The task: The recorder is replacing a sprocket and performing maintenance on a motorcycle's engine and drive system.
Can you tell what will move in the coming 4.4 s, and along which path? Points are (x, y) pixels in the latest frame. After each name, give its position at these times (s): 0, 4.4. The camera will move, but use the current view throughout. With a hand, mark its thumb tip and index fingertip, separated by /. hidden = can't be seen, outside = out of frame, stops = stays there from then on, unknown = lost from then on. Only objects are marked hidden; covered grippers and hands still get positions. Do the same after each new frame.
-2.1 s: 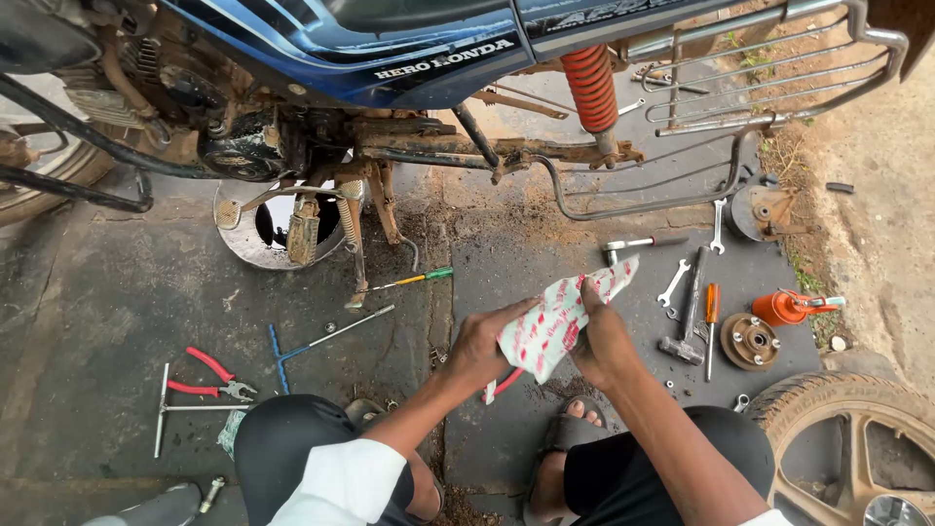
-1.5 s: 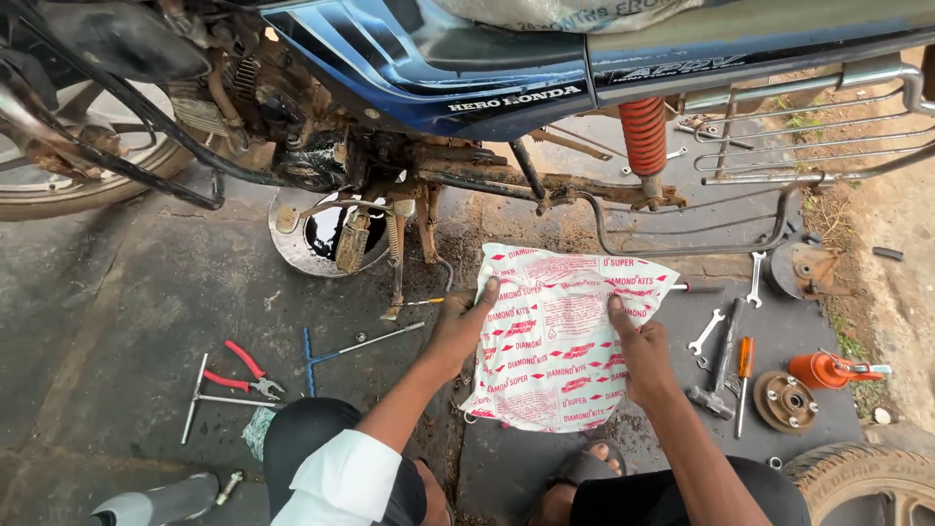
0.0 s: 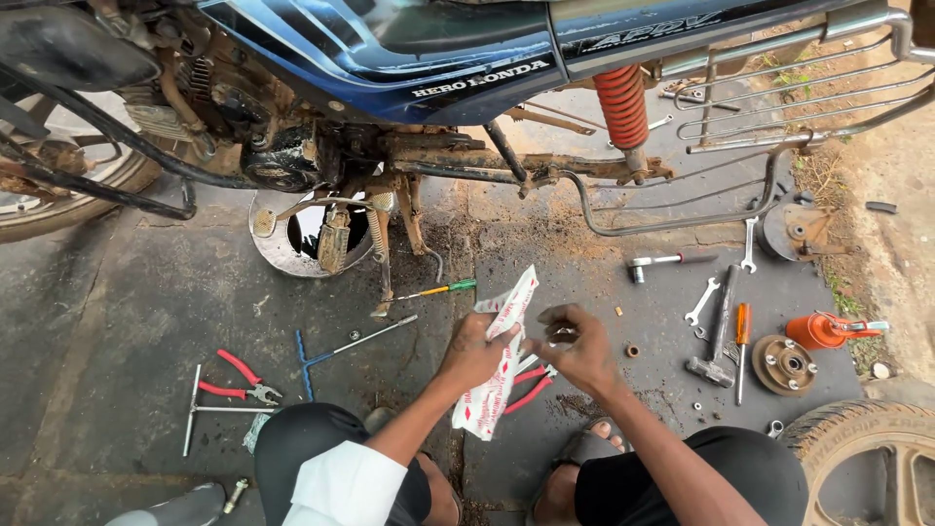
white plastic bag with red print: (497, 358) (529, 313)
left hand: (517, 330)/(513, 335) (490, 306)/(490, 283)
right hand: (529, 343)/(545, 319) (516, 358)/(510, 352)

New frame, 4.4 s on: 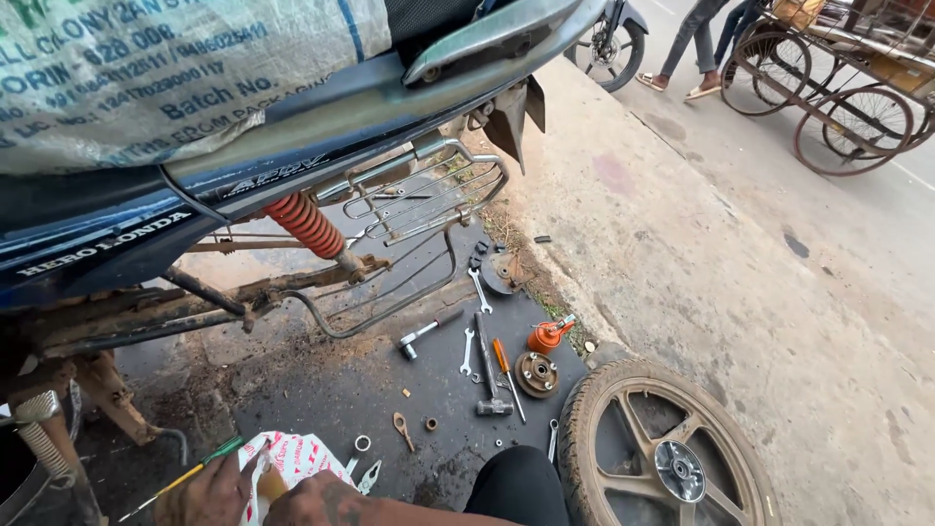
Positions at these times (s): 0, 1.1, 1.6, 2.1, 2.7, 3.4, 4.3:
white plastic bag with red print: (292, 465) outside (262, 518) (264, 506) (287, 505) (295, 515) outside
left hand: (244, 480)/(236, 452) (252, 485)/(234, 480) (214, 471)/(210, 456) (244, 508)/(249, 478) (267, 477)/(254, 457) (202, 513)/(230, 495) (254, 462)/(236, 455)
right hand: outside/(280, 525) outside outside (273, 522)/(280, 522) (301, 477)/(290, 476) (269, 522)/(260, 506) outside

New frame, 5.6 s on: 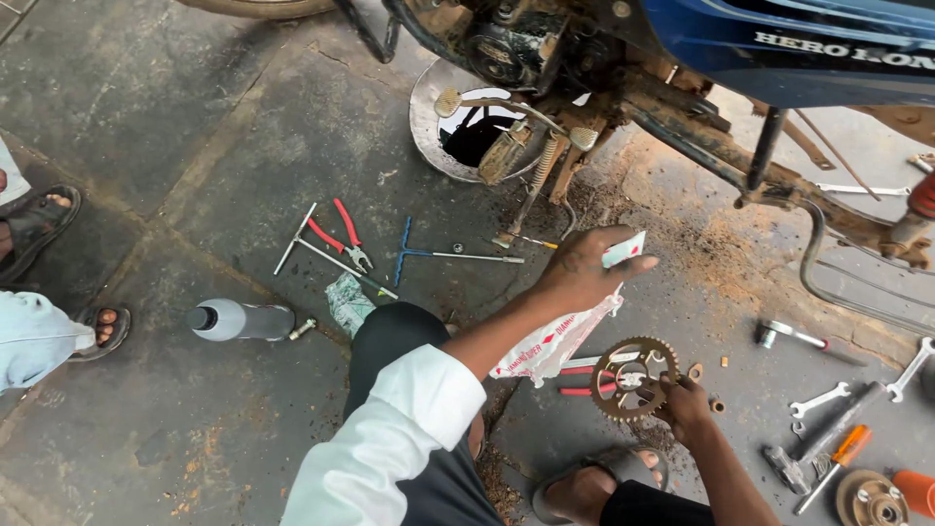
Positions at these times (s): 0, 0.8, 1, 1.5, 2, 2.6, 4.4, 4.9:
white plastic bag with red print: (562, 329) (546, 315) (552, 332) (618, 328) (596, 376) (623, 331) hidden hidden
left hand: (657, 265)/(634, 248) (628, 225)/(603, 232) (641, 242)/(618, 223) (690, 368)/(687, 348) (673, 361)/(663, 346) (677, 367)/(677, 345) unknown
right hand: (660, 379)/(657, 375) (640, 336)/(640, 330) (614, 321)/(601, 313) (599, 366)/(600, 354) (594, 398)/(593, 385) (585, 386)/(581, 373) (744, 361)/(752, 339) (751, 370)/(761, 351)

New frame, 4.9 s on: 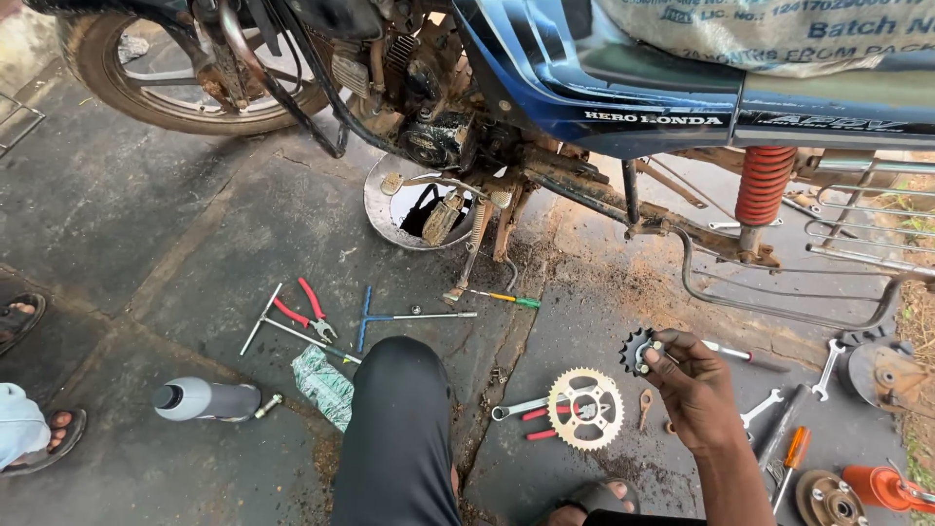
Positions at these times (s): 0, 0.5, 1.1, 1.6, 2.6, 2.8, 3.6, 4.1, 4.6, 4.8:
small black sprocket: (641, 352) (626, 344) (607, 342) (601, 358) (574, 338) (575, 339) (575, 344) (572, 335) stops
small silver lock plate: (649, 357) (632, 347) (618, 353) (606, 358) hidden hidden (576, 348) (571, 345) stops
right hand: (652, 358)/(656, 340) (635, 347)/(636, 333) (614, 339)/(613, 328) (610, 361)/(614, 339) (581, 340)/(587, 326) (581, 341)/(588, 322) (611, 337)/(606, 327) (577, 352)/(581, 339) stops

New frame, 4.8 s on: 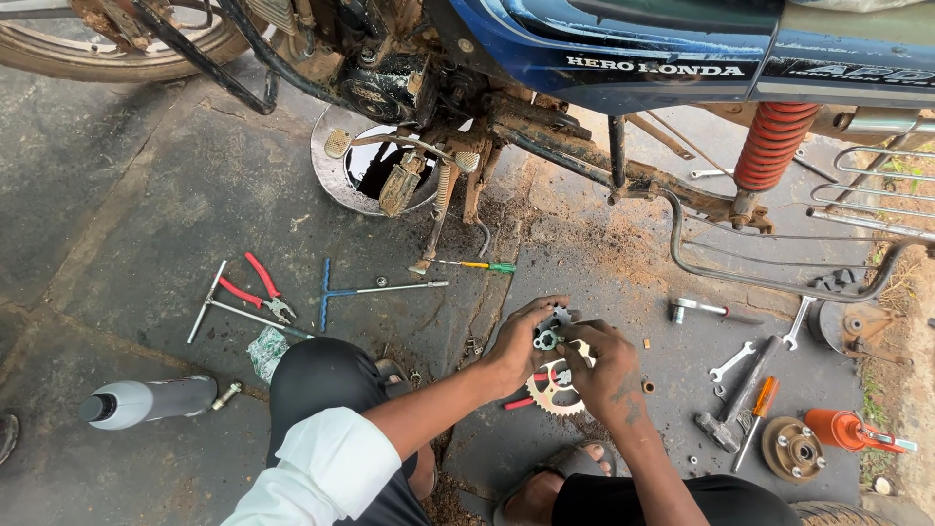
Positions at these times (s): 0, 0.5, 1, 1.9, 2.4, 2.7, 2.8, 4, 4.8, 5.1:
small black sprocket: (552, 326) (556, 326) (556, 326) (552, 310) (505, 281) (499, 266) (479, 262) (543, 277) (482, 188) (456, 106)
small silver lock plate: (546, 339) (548, 339) (550, 339) (546, 332) (567, 316) hidden hidden hidden hidden hidden
left hand: (546, 310)/(570, 305) (547, 311)/(571, 304) (549, 313)/(574, 306) (537, 297)/(563, 289) (517, 289)/(525, 261) (501, 268)/(510, 238) (484, 261)/(492, 233) (459, 123)/(454, 117) (431, 88)/(441, 79) (435, 96)/(445, 81)
right hand: (561, 349)/(562, 329) (561, 346)/(567, 333) (568, 348)/(568, 332) (550, 337)/(554, 344) (583, 310)/(574, 314) (556, 269)/(550, 286) (523, 272)/(527, 284) (555, 280)/(555, 303) (487, 198)/(482, 217) (452, 119)/(443, 131)

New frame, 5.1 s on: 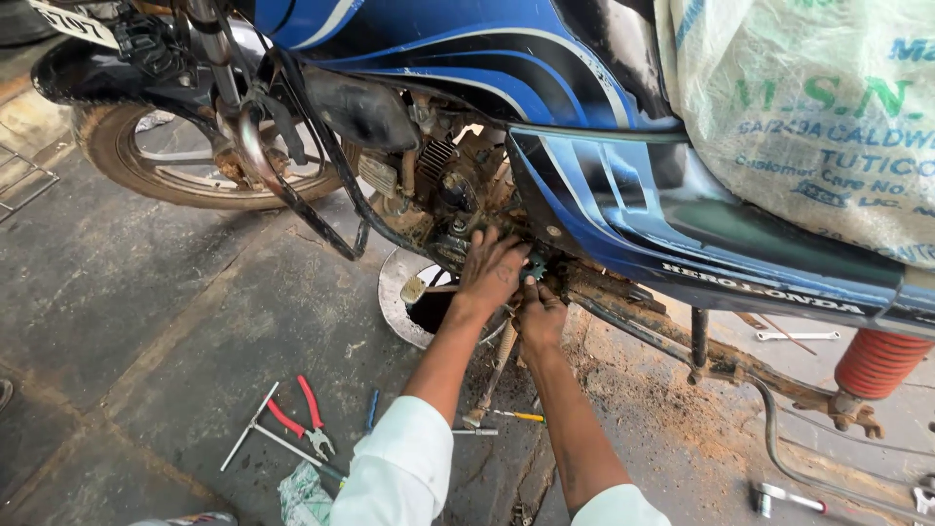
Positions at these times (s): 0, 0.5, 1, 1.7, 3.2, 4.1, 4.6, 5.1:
small silver lock plate: hidden hidden hidden hidden hidden (604, 441) (583, 397) (572, 378)
left hand: (516, 259)/(526, 246) (515, 255)/(527, 249) (514, 260)/(525, 250) (516, 261)/(518, 259) (515, 257)/(520, 252) (597, 452)/(590, 438) (564, 402)/(567, 385) (561, 378)/(560, 354)
right hand: (528, 278)/(518, 289) (534, 278)/(529, 276) (531, 271)/(527, 274) (532, 272)/(528, 272) (536, 275)/(521, 286) (686, 417)/(603, 394) (601, 386)/(583, 397) (580, 387)/(577, 370)

